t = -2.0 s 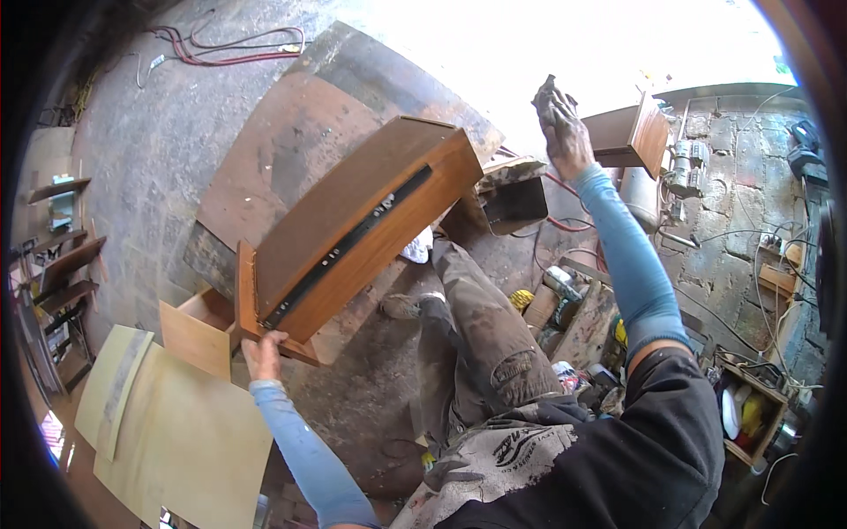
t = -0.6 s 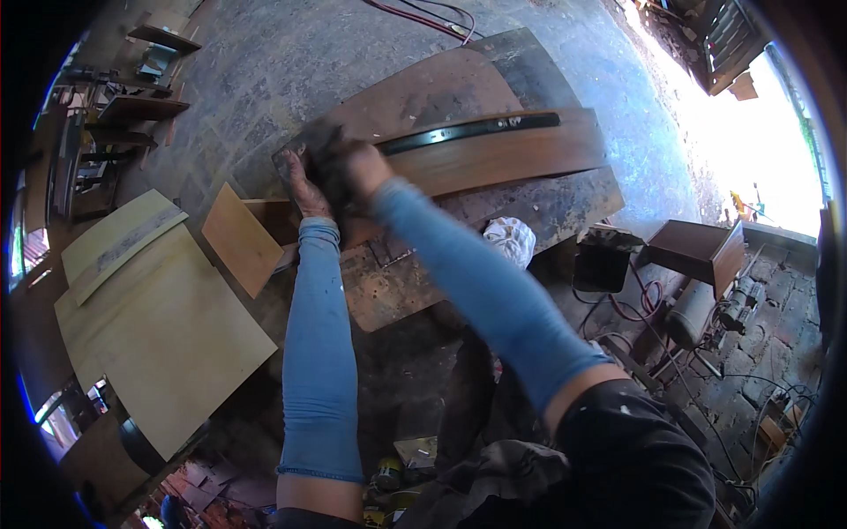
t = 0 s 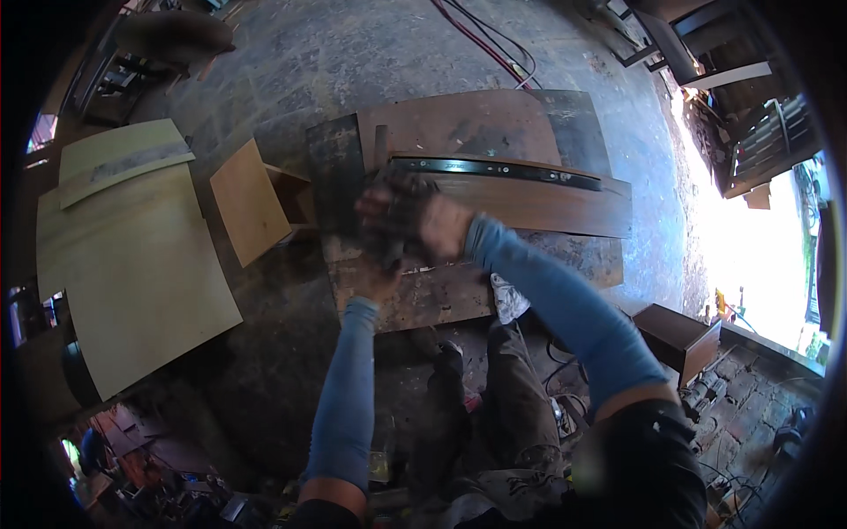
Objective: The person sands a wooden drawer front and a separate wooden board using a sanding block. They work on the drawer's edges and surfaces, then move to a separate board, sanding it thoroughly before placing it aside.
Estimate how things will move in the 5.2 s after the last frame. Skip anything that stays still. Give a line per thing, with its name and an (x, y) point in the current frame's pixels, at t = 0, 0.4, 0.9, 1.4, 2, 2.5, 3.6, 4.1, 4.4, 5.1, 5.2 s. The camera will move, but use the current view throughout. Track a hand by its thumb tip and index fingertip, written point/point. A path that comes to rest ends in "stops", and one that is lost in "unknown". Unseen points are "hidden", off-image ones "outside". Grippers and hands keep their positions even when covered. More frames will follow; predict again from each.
wooden drawer with metal slide and pale front: (503, 198) (488, 197) (508, 191) (499, 212) (488, 208) (510, 209) (488, 206) (482, 214) (490, 204) (459, 216) (461, 212)
dark stained rag: (394, 214) (426, 298) (441, 264) (435, 285) (519, 196) (465, 221) (521, 160) (574, 214) (569, 205) (559, 186) (556, 181)
left hand: (399, 240)/(389, 217) (386, 240)/(377, 221) (383, 226)/(374, 213) (395, 233)/(379, 206) (396, 234)/(378, 204) (390, 243)/(372, 219) (384, 244)/(363, 219) (398, 232)/(375, 213) (435, 228)/(412, 215) (411, 231)/(381, 209) (400, 230)/(374, 205)
right hand: (406, 234)/(375, 201) (452, 314)/(433, 295) (461, 291)/(458, 282) (465, 290)/(465, 288) (524, 203)/(531, 183) (481, 207)/(479, 198) (506, 165)/(511, 171) (582, 215)/(570, 210) (577, 195)/(578, 192) (567, 179)/(573, 178) (569, 194)/(574, 191)

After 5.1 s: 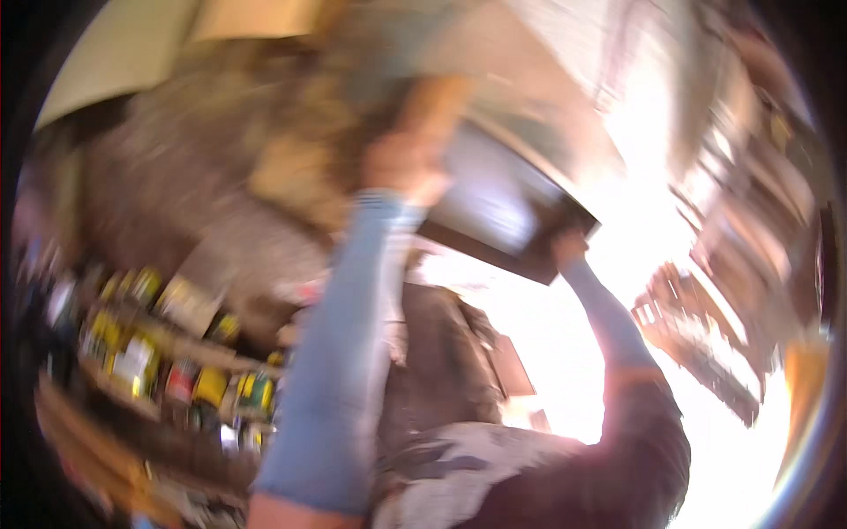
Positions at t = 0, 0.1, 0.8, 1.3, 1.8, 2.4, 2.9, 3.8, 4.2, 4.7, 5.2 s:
wooden drawer with metal slide and pale front: (492, 192) (501, 196) (514, 214) (507, 210) (513, 220) (526, 220) (518, 230) (510, 218) stops
dark stained rag: (556, 227) (558, 222) (562, 292) (487, 248) (496, 246) (425, 191) (490, 160) (487, 371) (471, 373) (372, 442) (349, 455)
left hand: (443, 158)/(440, 106) (436, 147)/(440, 98) (434, 146)/(441, 104) (428, 147)/(435, 105) (433, 143)/(440, 106) (444, 130)/(426, 121) (445, 119)/(433, 112) (148, 368)/(144, 334) (171, 402)/(174, 384) (165, 376)/(171, 361) (178, 392)/(194, 383)
right hand: (567, 233)/(570, 235) (556, 242)/(560, 243) (563, 288)/(564, 281) (493, 253)/(497, 253) (493, 250)/(495, 248) (446, 168)/(452, 151) (461, 180)/(482, 148) (452, 356)/(458, 347) (472, 373)/(484, 360) (359, 443)/(367, 436) (318, 466)/(333, 456)

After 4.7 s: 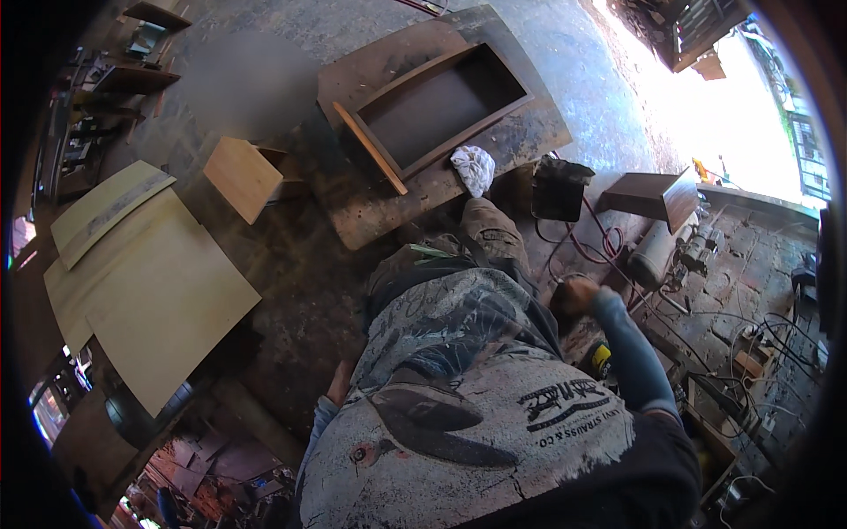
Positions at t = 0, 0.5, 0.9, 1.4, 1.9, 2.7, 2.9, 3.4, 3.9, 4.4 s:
wooden drawer with metal slide and pale front: (430, 112) (430, 112) (430, 112) (430, 112) (430, 112) (460, 33) (478, 6) (432, 42) (386, 56) (404, 51)
dark stained rag: (565, 302) (553, 324) (566, 328) (555, 278) (590, 215) (590, 167) (586, 179) (580, 173) (499, 110) (475, 8)
left hand: (366, 374)/(367, 365) (353, 339)/(361, 328) (352, 350)/(359, 337) (369, 371)/(378, 355) (372, 164)/(361, 170) (364, 25)/(341, 22) outside (329, 40)/(318, 35) outside outside
right hand: (555, 311)/(559, 303) (537, 357)/(546, 342) (549, 343)/(550, 339) (550, 298)/(545, 287) (580, 221)/(575, 210) (591, 172)/(592, 161) (593, 185)/(593, 176) (593, 164)/(590, 161) (511, 104)/(497, 96) (449, 20)/outside

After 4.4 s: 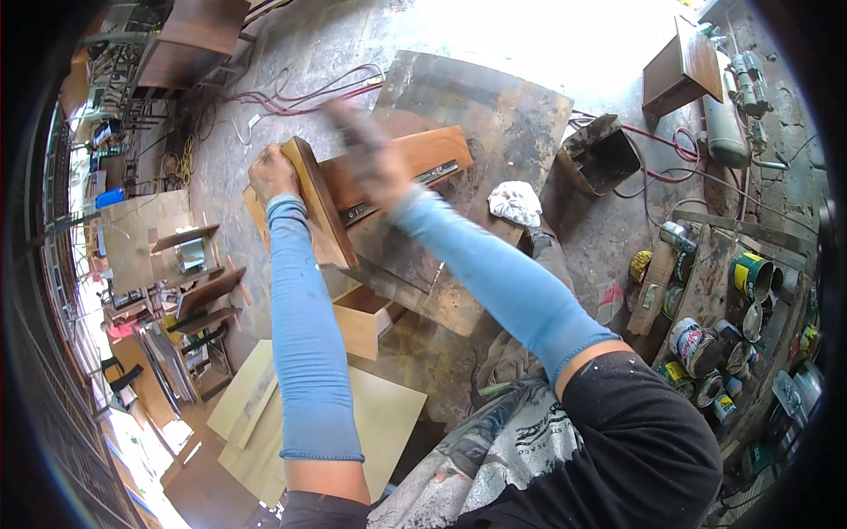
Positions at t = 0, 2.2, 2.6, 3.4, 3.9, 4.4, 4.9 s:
wooden drawer with metal slide and pale front: (360, 185) (323, 177) (325, 173) (361, 163) (345, 180) (330, 163) (318, 196)
dark stained rag: (351, 130) (439, 139) (350, 175) (322, 140) (426, 120) (348, 78) (354, 152)
left hand: (268, 148)/(274, 151) (217, 167)/(225, 168) (213, 157)/(222, 156) (261, 140)/(259, 136) (300, 129)/(277, 129) (281, 150)/(259, 164) (274, 200)/(272, 215)
right hand: (346, 162)/(341, 121) (438, 148)/(435, 130) (340, 188)/(343, 158) (306, 168)/(307, 129) (409, 117)/(411, 92) (349, 116)/(360, 82) (370, 171)/(377, 151)

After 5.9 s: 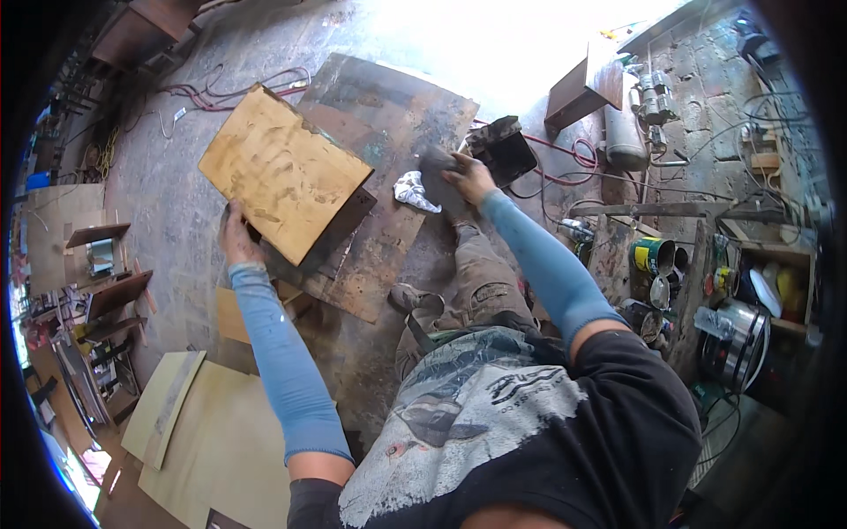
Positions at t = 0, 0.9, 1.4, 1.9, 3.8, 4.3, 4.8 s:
wooden drawer with metal slide and pale front: (288, 179) (271, 239) stops
dark stained rag: (442, 175) (397, 155) (397, 155) (385, 168) (620, 51) (628, 97) (625, 83)
crumpled white cloth: (414, 192) (414, 210) (518, 163) (509, 139) (533, 61) stops
left hand: (235, 205)/(238, 199) (417, 201)/(424, 203) (529, 183)/(527, 167) (405, 189)/(392, 195) (575, 111)/(575, 109) stops
right hand: (449, 176)/(457, 153) (442, 211)/(439, 210) (530, 149)/(520, 147) (509, 124)/(505, 118) (617, 74)/(614, 57) (628, 123)/(618, 112) (623, 113)/(618, 101)

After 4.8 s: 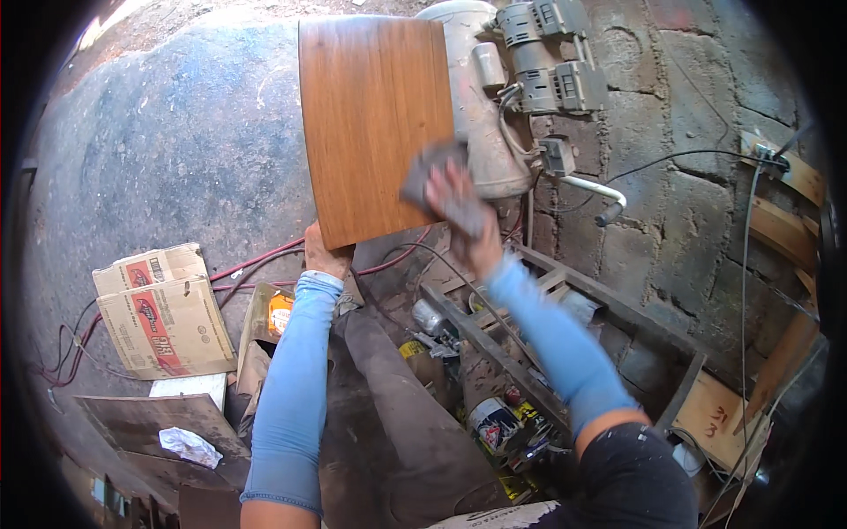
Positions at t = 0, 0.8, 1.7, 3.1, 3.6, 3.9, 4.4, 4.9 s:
dark stained rag: (434, 179) (243, 498) (240, 485) (347, 254) (357, 263) (338, 237) (353, 203) (369, 168)
crumpled white cloth: (189, 447) (185, 469) (191, 448) stops
left hand: (347, 224)/(348, 215) (243, 495)/(239, 485) (232, 464)/(237, 452) (334, 402)/(331, 383) (309, 429)/(307, 417) (308, 432)/(305, 423) (322, 434)/(318, 425) (313, 432)/(310, 424)
right hand: (452, 213)/(429, 192) (198, 449)/(195, 425) (259, 478)/(248, 453) (401, 221)/(338, 211) (400, 252)/(341, 254) (382, 230)/(326, 229) outside (410, 186)/(350, 168)

